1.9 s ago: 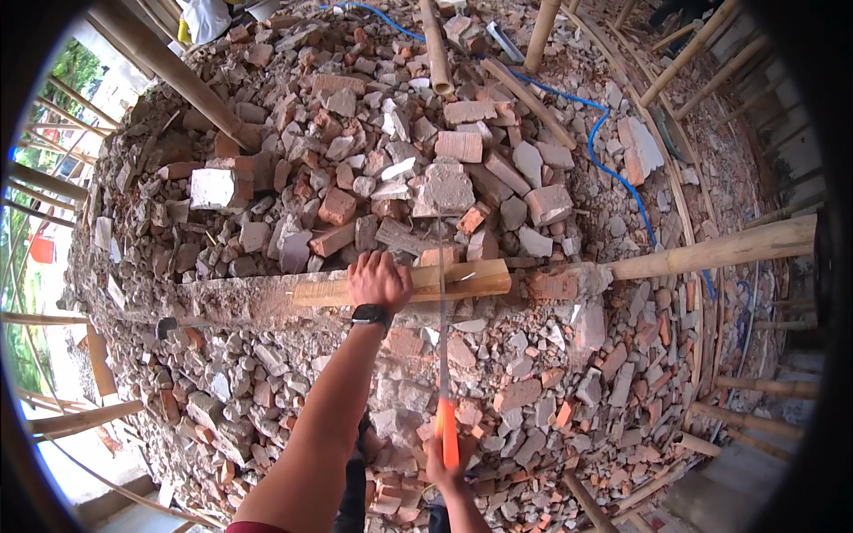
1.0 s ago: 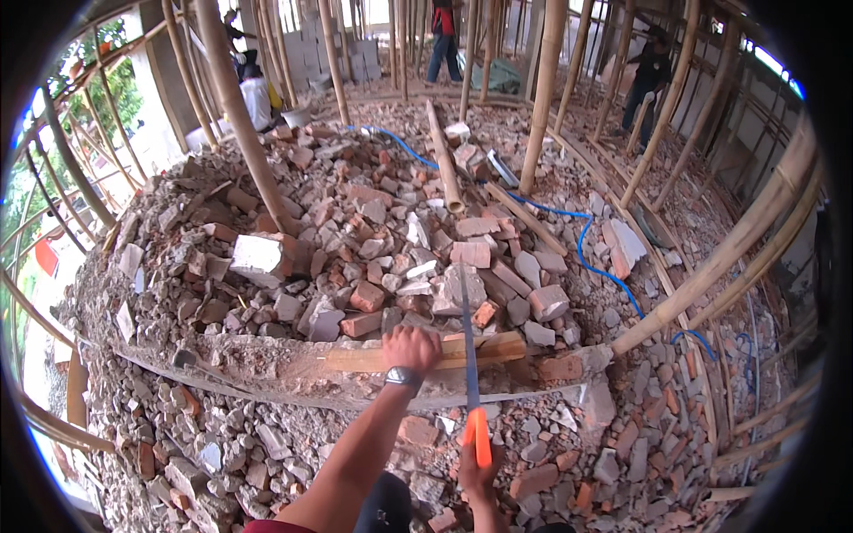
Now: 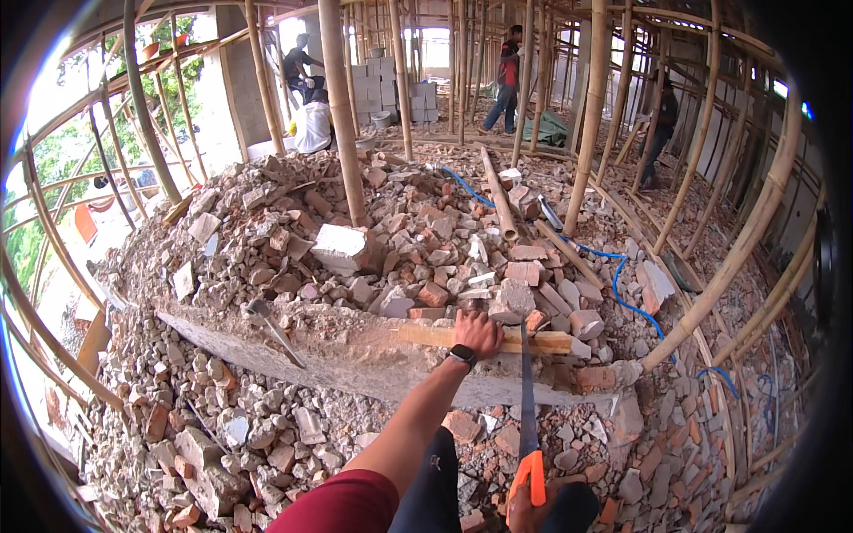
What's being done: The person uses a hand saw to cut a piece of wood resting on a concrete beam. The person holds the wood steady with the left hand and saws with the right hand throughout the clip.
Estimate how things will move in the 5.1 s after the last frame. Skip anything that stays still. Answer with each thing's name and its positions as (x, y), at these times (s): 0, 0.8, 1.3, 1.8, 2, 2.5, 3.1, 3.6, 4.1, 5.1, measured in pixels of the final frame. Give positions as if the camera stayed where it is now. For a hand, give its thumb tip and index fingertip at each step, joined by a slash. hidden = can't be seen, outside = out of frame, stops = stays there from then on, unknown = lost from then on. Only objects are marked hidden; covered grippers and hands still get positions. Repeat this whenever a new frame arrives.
hand saw with orange handle: (528, 413) (523, 358) (523, 371) (533, 412) (519, 406) (524, 371) (515, 393) (525, 410) (533, 414) (545, 358)
left hand: (499, 329)/(488, 328) (481, 329)/(465, 331) (481, 329)/(468, 330) (484, 330)/(470, 330) (477, 327)/(464, 328) (481, 329)/(469, 326) (474, 327)/(460, 330) (472, 326)/(459, 326) (481, 327)/(467, 330) (493, 335)/(480, 335)
right hand: (517, 479)/(516, 487) (523, 417)/(521, 422) (524, 422)/(520, 426) (539, 475)/(534, 475) (508, 470)/(504, 474) (515, 428)/(513, 437) (508, 456)/(505, 465) (523, 464)/(519, 461) (537, 456)/(532, 463) (554, 411)/(552, 424)

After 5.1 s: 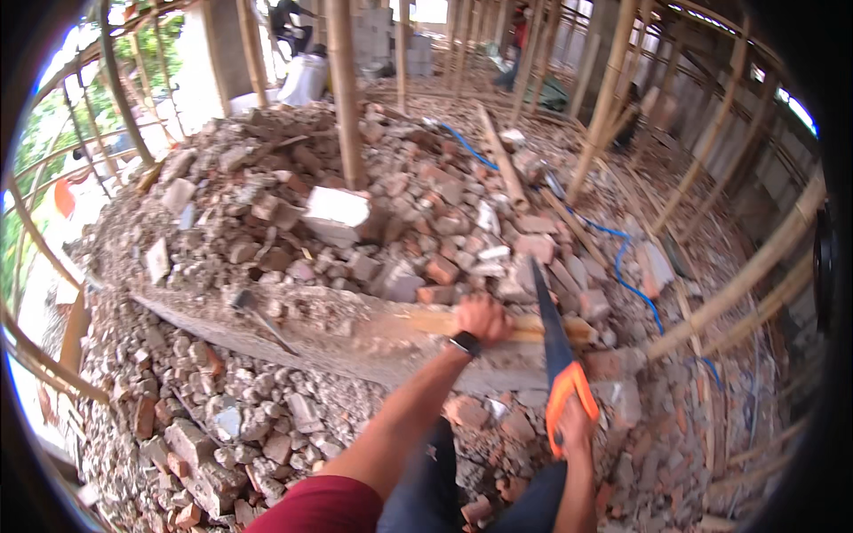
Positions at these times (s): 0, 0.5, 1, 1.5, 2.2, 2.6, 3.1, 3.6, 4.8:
hand saw with orange handle: (557, 349) (547, 349) (545, 347) (538, 363) (640, 469) (650, 450) (633, 441) (596, 427) (524, 396)
short wooden plank: (500, 326) (491, 324) (486, 319) (486, 316) (484, 315) (471, 315) (469, 315) (472, 320) (471, 331)
left hand: (501, 319)/(485, 317) (494, 314)/(478, 308) (490, 309)/(473, 304) (483, 311)/(469, 302) (491, 331)/(487, 301) (472, 330)/(478, 301) (473, 328)/(479, 300) (476, 305)/(463, 310) (476, 316)/(463, 304)
right hand: (564, 404)/(562, 418) (557, 398)/(550, 412) (552, 392)/(547, 406) (537, 413)/(537, 414) (630, 506)/(626, 515) (638, 497)/(633, 508) (628, 491)/(624, 504) (588, 502)/(578, 508) (525, 445)/(529, 448)

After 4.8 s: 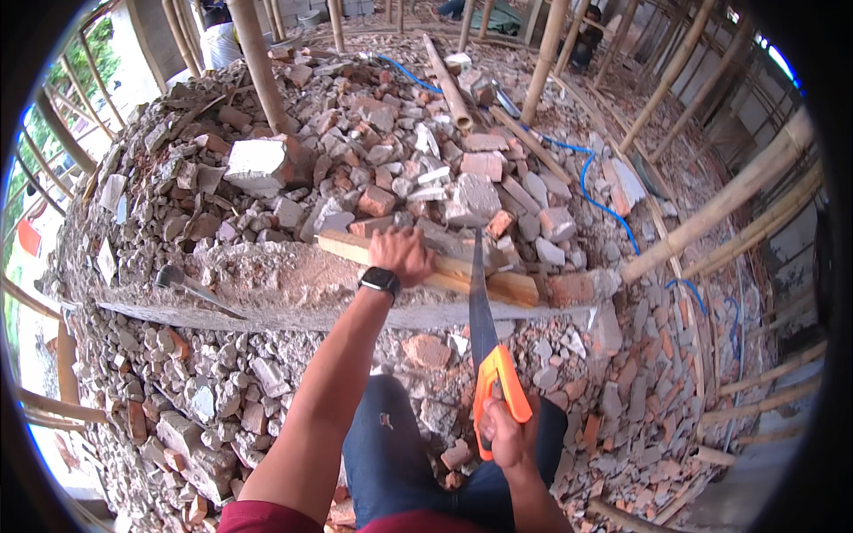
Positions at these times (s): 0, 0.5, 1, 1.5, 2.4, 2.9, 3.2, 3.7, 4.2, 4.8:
hand saw with orange handle: (484, 340) (488, 334) (537, 316) (497, 323) (492, 322) (494, 277) (489, 260) (486, 247) (486, 245) (509, 319)
short wooden plank: (426, 266) (433, 262) (416, 243) (423, 258) (424, 255) (425, 256) (423, 255) (423, 256) (422, 258) (427, 253)
left hand: (428, 248)/(414, 236) (456, 267)/(442, 242) (437, 258)/(434, 224) (448, 265)/(439, 243) (444, 260)/(437, 242) (446, 263)/(437, 243) (447, 265)/(438, 245) (445, 263)/(437, 244) (444, 264)/(436, 244) (446, 258)/(436, 242)
right hand: (490, 398)/(494, 402) (490, 390)/(484, 403) (533, 400)/(526, 418) (503, 397)/(497, 408) (499, 405)/(501, 422) (497, 343)/(492, 358) (489, 325)/(487, 343) (489, 305)/(489, 317) (491, 298)/(495, 310) (529, 391)/(525, 403)

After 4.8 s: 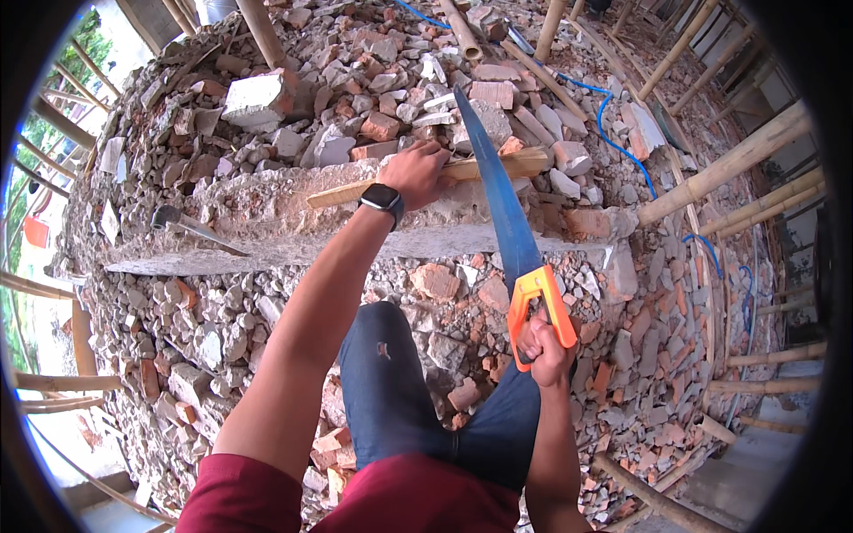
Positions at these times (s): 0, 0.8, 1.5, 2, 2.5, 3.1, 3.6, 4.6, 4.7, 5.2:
hand saw with orange handle: (516, 240) (502, 226) (506, 227) (520, 279) (514, 285) (499, 214) (505, 234) (505, 271) (508, 272) (500, 219)
right hand: (538, 322)/(533, 335) (516, 304)/(518, 320) (517, 306)/(520, 322) (531, 366)/(527, 379) (519, 371)/(511, 377) (504, 301)/(502, 313) (518, 314)/(512, 317) (509, 351)/(503, 366) (511, 344)/(505, 357) (502, 296)/(495, 309)

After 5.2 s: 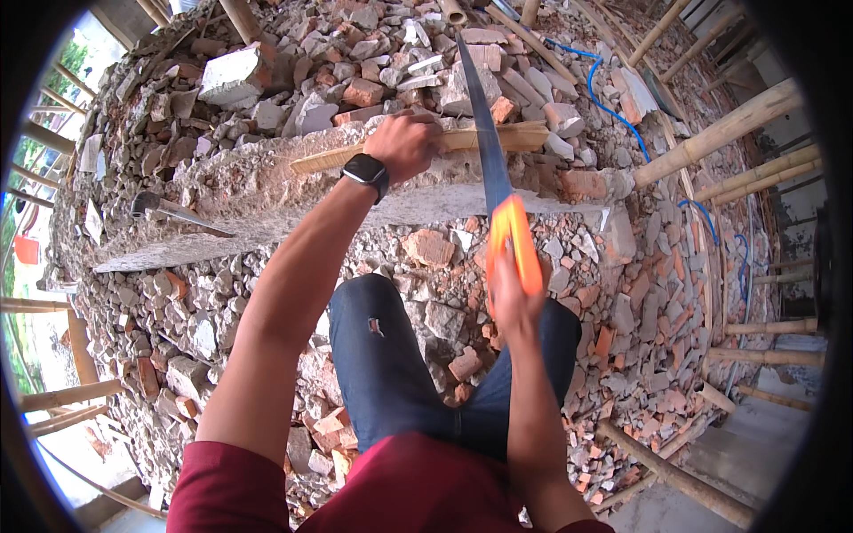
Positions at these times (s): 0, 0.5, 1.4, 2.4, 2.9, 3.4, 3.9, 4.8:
hand saw with orange handle: (496, 176) (499, 170) (489, 169) (493, 201) (490, 190) (476, 174) (473, 197) (472, 181)
left hand: (434, 144)/(432, 138) (438, 140)/(432, 132) (434, 141)/(429, 133) (432, 147)/(436, 134) (429, 142)/(441, 122) (429, 118)/(419, 109) (428, 108)/(415, 113) (420, 93)/(405, 115)
right hand: (502, 257)/(494, 271) (511, 247)/(506, 268) (495, 252)/(490, 271) (493, 281)/(493, 303) (493, 274)/(493, 292) (482, 278)/(483, 295) (473, 294)/(474, 305) (465, 288)/(468, 305)

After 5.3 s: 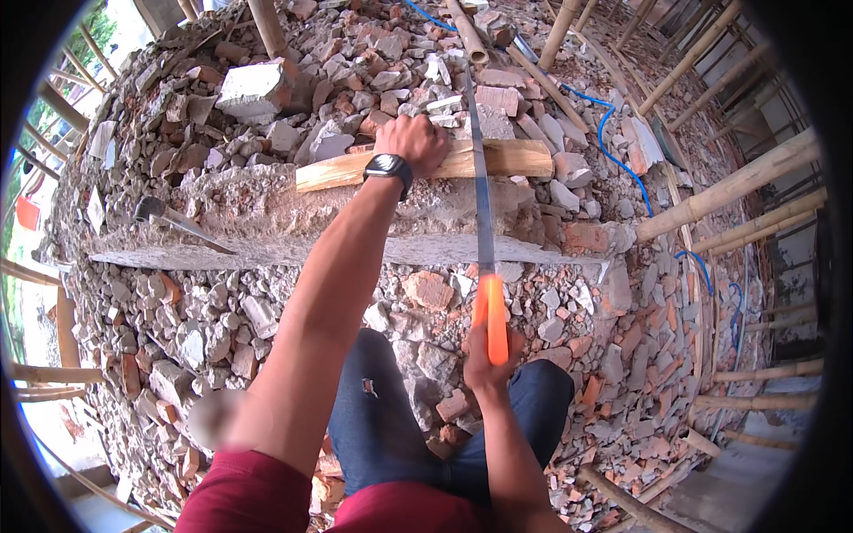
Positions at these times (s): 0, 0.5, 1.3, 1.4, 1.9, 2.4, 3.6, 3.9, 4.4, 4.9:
hand saw with orange handle: (484, 220) (481, 209) (488, 245) (484, 188) (485, 193) (486, 218) (488, 193) (488, 268) (487, 239) (476, 232)
right hand: (479, 322)/(478, 342) (471, 306)/(470, 327) (477, 337)/(475, 353) (476, 288)/(476, 307) (477, 283)/(478, 303) (474, 315)/(473, 335) (483, 294)/(483, 304) (476, 365)/(474, 375) (476, 340)/(474, 353) (464, 325)/(467, 343)

